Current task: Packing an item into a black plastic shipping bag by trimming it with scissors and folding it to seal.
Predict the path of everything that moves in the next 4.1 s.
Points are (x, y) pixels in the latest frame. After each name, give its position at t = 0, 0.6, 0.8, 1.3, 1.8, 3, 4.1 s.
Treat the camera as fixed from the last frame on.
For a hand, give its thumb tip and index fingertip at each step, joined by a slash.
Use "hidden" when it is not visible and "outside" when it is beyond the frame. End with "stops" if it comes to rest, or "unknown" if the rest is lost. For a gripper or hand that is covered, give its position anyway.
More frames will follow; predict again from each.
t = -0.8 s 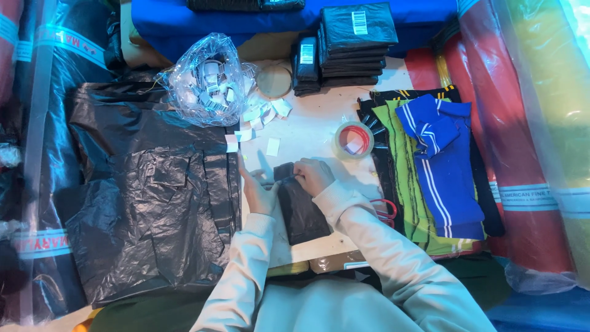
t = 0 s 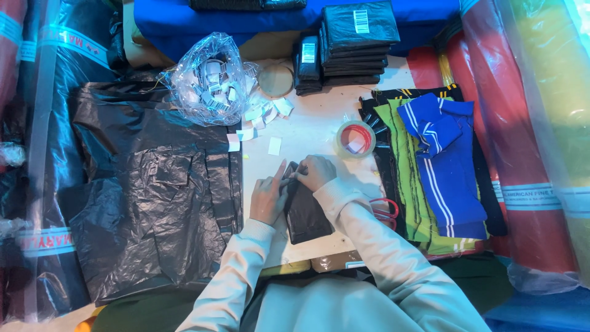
left hand: (283, 189)/(283, 163) (291, 187)/(289, 163) (287, 182)/(282, 152) (286, 180)/(281, 145) (285, 182)/(283, 145) (285, 178)/(287, 154) (292, 176)/(297, 147)
right hand: (294, 173)/(300, 174) (298, 174)/(302, 167) (303, 177)/(303, 161) (299, 175)/(300, 168) (298, 174)/(299, 168) (299, 167)/(296, 167) (300, 174)/(301, 170)

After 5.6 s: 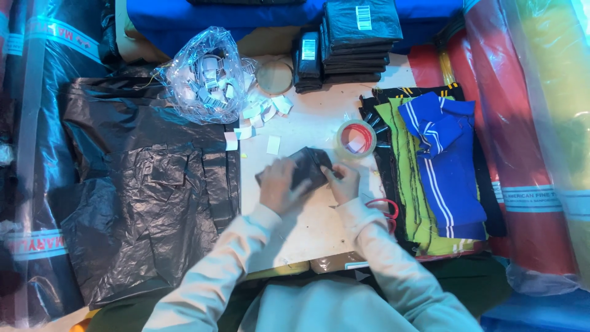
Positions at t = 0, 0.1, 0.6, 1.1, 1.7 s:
left hand: (309, 184)/(297, 167) (313, 191)/(304, 173) (295, 190)/(304, 180) (299, 201)/(304, 193) (309, 200)/(309, 195)
right hand: (322, 168)/(326, 170) (324, 170)/(328, 173) (304, 204)/(326, 189) (330, 207)/(321, 201) (320, 201)/(323, 204)

